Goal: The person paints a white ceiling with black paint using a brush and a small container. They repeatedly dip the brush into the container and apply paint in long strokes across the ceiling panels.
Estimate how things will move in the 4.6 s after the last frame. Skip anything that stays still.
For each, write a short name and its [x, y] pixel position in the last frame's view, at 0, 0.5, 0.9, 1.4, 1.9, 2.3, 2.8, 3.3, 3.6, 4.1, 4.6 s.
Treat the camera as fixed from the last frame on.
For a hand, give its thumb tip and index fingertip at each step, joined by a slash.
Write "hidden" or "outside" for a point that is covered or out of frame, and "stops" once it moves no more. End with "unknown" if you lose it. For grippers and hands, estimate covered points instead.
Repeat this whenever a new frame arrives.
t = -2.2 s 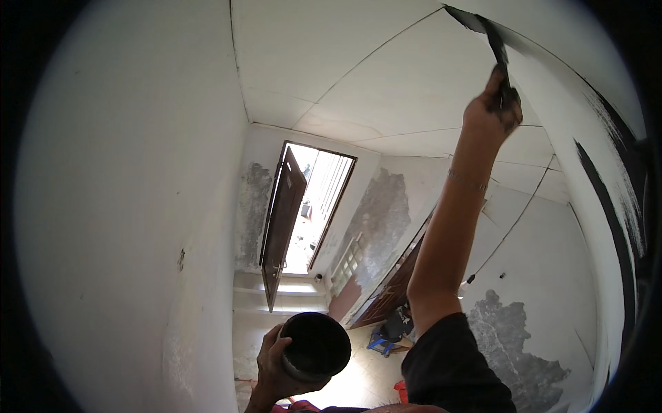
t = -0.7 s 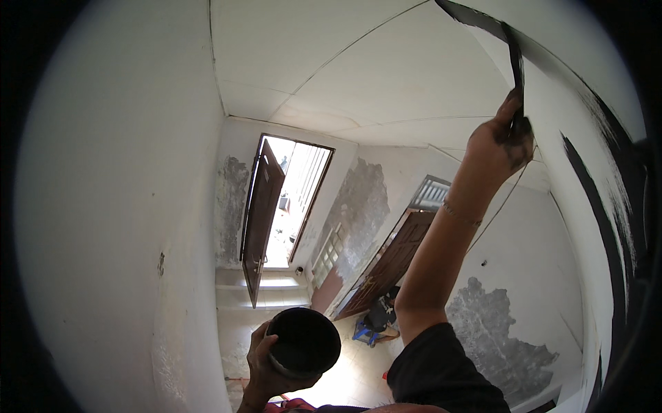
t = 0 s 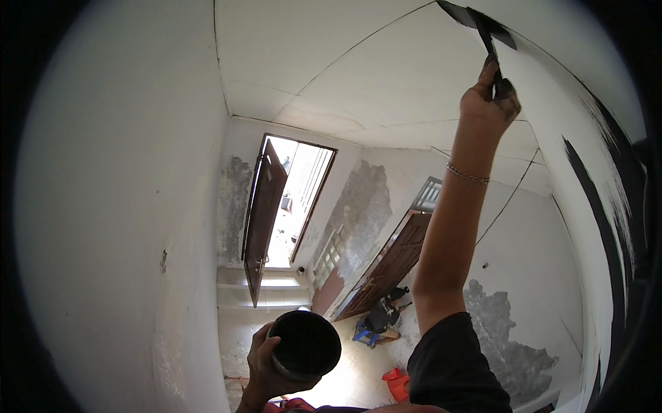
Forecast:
small round paint container: [304, 346] [305, 348] [315, 347] [317, 347] [318, 344] [321, 344] [325, 347] [333, 353] [335, 354] [323, 351] [326, 347]
black paintbrush with red-tipped handle: [490, 50] [502, 92] [539, 74] [542, 87] [607, 206] [615, 188] [621, 213] [614, 213] hidden [551, 103] [617, 321]
left hand: [320, 374]/[281, 336] [320, 376]/[283, 337] [326, 376]/[292, 336] [328, 378]/[293, 337] [329, 377]/[295, 331] [331, 377]/[298, 330] [329, 380]/[303, 332] [334, 385]/[311, 336] [336, 387]/[312, 337] [332, 384]/[300, 336] [333, 381]/[305, 332]
right hand: [480, 72]/[492, 69] [512, 110]/[520, 113] [539, 81]/[553, 94] [545, 103]/[561, 122] [598, 240]/[606, 254] [604, 211]/[619, 227] [613, 244]/[625, 266] [598, 243]/[617, 261] unknown

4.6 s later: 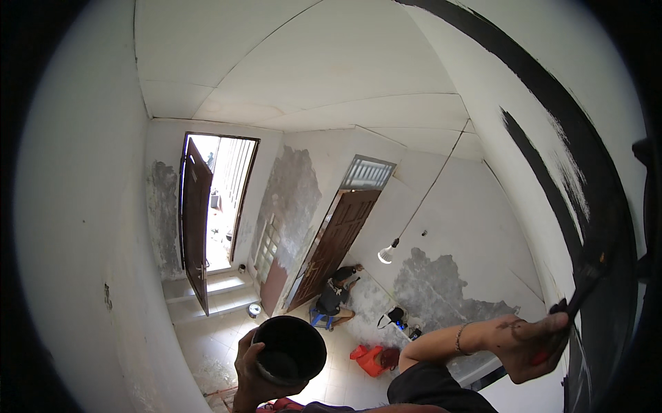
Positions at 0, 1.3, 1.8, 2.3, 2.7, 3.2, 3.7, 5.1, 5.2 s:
small round paint container: [289, 351] [277, 347] [269, 343] [266, 343] [265, 349] [264, 351] [252, 348] stops
black paintbrush with red-tipped handle: [585, 281] [402, 208] [358, 233] [438, 181] [506, 134] [483, 82] [418, 21] [435, 44] [457, 60]
left hand: [307, 382]/[264, 342] [297, 377]/[252, 338] [287, 368]/[244, 336] [285, 372]/[241, 338] [286, 376]/[239, 345] [284, 376]/[237, 346] [277, 373]/[226, 346] [278, 377]/[227, 348] [280, 377]/[229, 347]
right hand: [567, 313]/[566, 326] [419, 239]/[421, 233] [391, 278]/[367, 259] [399, 205]/[407, 195] [445, 135]/[462, 143] [425, 83]/[433, 92] [359, 32]/[379, 36] [409, 67]/[414, 75] [430, 86]/[434, 93]

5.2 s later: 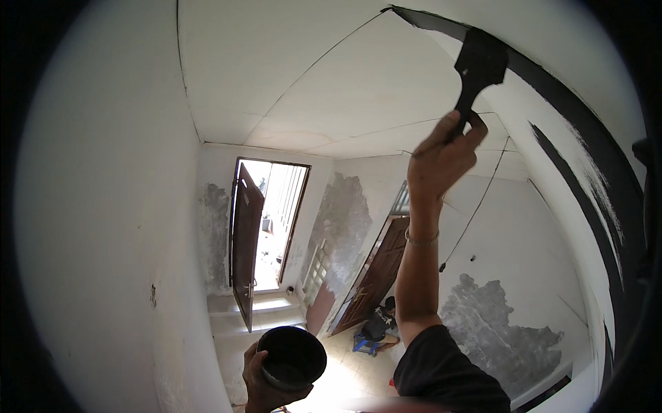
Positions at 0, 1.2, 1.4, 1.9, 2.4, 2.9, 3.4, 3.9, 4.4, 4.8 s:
small round paint container: [292, 357] [303, 360] [307, 356] [321, 339] [320, 348] [321, 351] [320, 347] [323, 342] [321, 333] [324, 333]
black paintbrush with red-tipped handle: [474, 81] [519, 226] [448, 264] [377, 326] [335, 330] [333, 335] [363, 320] [369, 320] [388, 317] [389, 314]
left hand: [310, 387]/[265, 351] [319, 386]/[278, 351] [321, 380]/[283, 344] [337, 367]/[302, 327] [332, 379]/[304, 338] [335, 382]/[306, 341] [334, 372]/[301, 334] [335, 366]/[303, 328] [339, 359]/[302, 320] [342, 360]/[308, 320]
right hand: [452, 110]/[458, 116] [474, 254]/[482, 244] [428, 302]/[439, 290] [404, 332]/[410, 324] [337, 328]/[344, 325] [329, 332]/[336, 327] [389, 306]/[387, 304] [404, 304]/[400, 304] [419, 299]/[418, 298] [419, 298]/[416, 296]

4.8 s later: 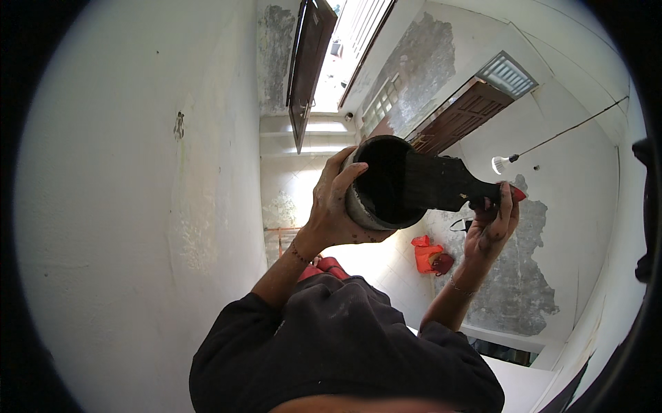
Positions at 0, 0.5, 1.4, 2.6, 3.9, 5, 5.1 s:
small round paint container: [385, 184] [391, 193] [383, 186] [380, 191] [380, 191] [400, 201] [406, 206]
black paintbrush with red-tipped handle: [463, 187] [423, 177] [470, 181] [513, 166] [491, 174] [455, 213] [463, 218]
left hand: [392, 225]/[370, 162] [390, 234]/[376, 176] [390, 225]/[367, 167] [386, 230]/[362, 175] [386, 232]/[361, 174] [393, 237]/[386, 179] [398, 240]/[392, 183]
right hand: [505, 189]/[500, 182] [431, 175]/[440, 174] [520, 188]/[521, 174] [548, 184]/[573, 178] [545, 190]/[544, 175] [473, 209]/[478, 209] [475, 214]/[479, 215]

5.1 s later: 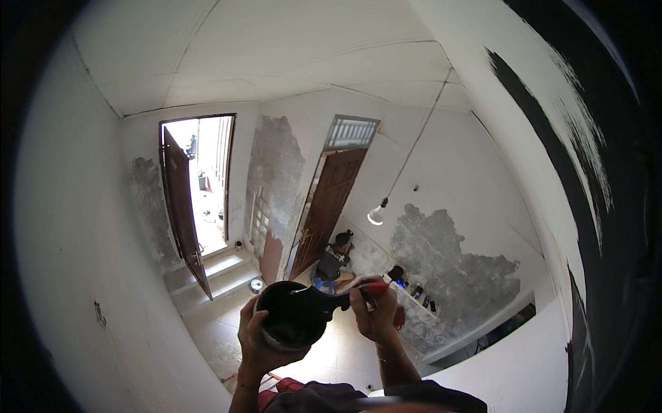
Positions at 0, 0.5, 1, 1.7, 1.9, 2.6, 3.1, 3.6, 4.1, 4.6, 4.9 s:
small round paint container: [291, 317] [291, 318] [293, 321] [303, 319] [302, 320] [292, 314] [286, 312] [285, 308] [276, 318] [272, 327] [271, 326]
black paintbrush with red-tipped handle: [336, 300] [335, 307] [336, 312] [349, 315] [351, 314] [354, 298] [346, 289] [332, 284] [398, 108] outside outside
left hand: [306, 342]/[266, 309] [308, 343]/[270, 310] [310, 345]/[272, 310] [313, 348]/[280, 309] [312, 350]/[279, 310] [311, 343]/[269, 303] [308, 341]/[263, 301] [302, 337]/[257, 299] [296, 347]/[249, 311] [296, 355]/[244, 323] [295, 353]/[244, 322]
right hand: [345, 291]/[349, 289] [354, 297]/[357, 292] [350, 300]/[355, 300] [359, 309]/[364, 308] [359, 309]/[368, 307] [385, 292]/[385, 287] [387, 295]/[377, 285] [379, 307]/[354, 298] [400, 142]/[407, 131] [370, 4]/outside outside

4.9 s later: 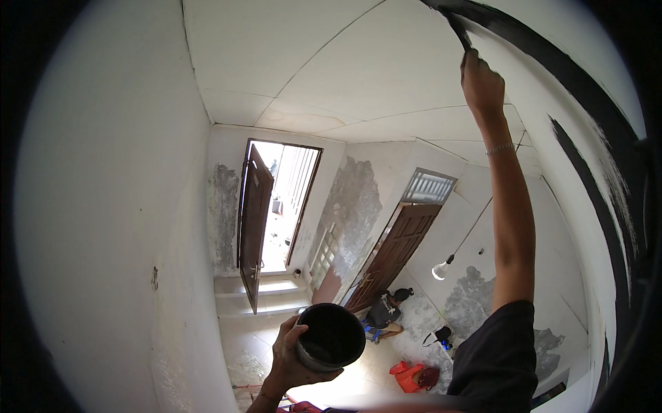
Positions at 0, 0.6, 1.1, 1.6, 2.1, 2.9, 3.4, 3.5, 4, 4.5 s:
small round paint container: [330, 337] [327, 336] [325, 337] [325, 337] [331, 339] [339, 342] [326, 344] [321, 344] [322, 345] [317, 346]
black paintbrush with red-tipped handle: [462, 37] [465, 47] [489, 54] [511, 64] [496, 50] [563, 179] [567, 190] [558, 147] [555, 155] [510, 113]
left hand: [341, 368]/[309, 326] [339, 366]/[304, 325] [337, 367]/[301, 326] [340, 367]/[303, 326] [344, 370]/[309, 327] [347, 373]/[317, 328] [336, 376]/[301, 333] [333, 376]/[297, 334] [332, 377]/[296, 335] [327, 377]/[289, 337]
right hand: [466, 63]/[470, 56] [464, 69]/[472, 65] [490, 78]/[499, 73] [519, 89]/[526, 84] [504, 72]/[511, 68] [545, 210]/[549, 215] [532, 173]/[533, 179] [524, 140]/[522, 147] [512, 133]/[510, 142] [474, 108]/[475, 116]

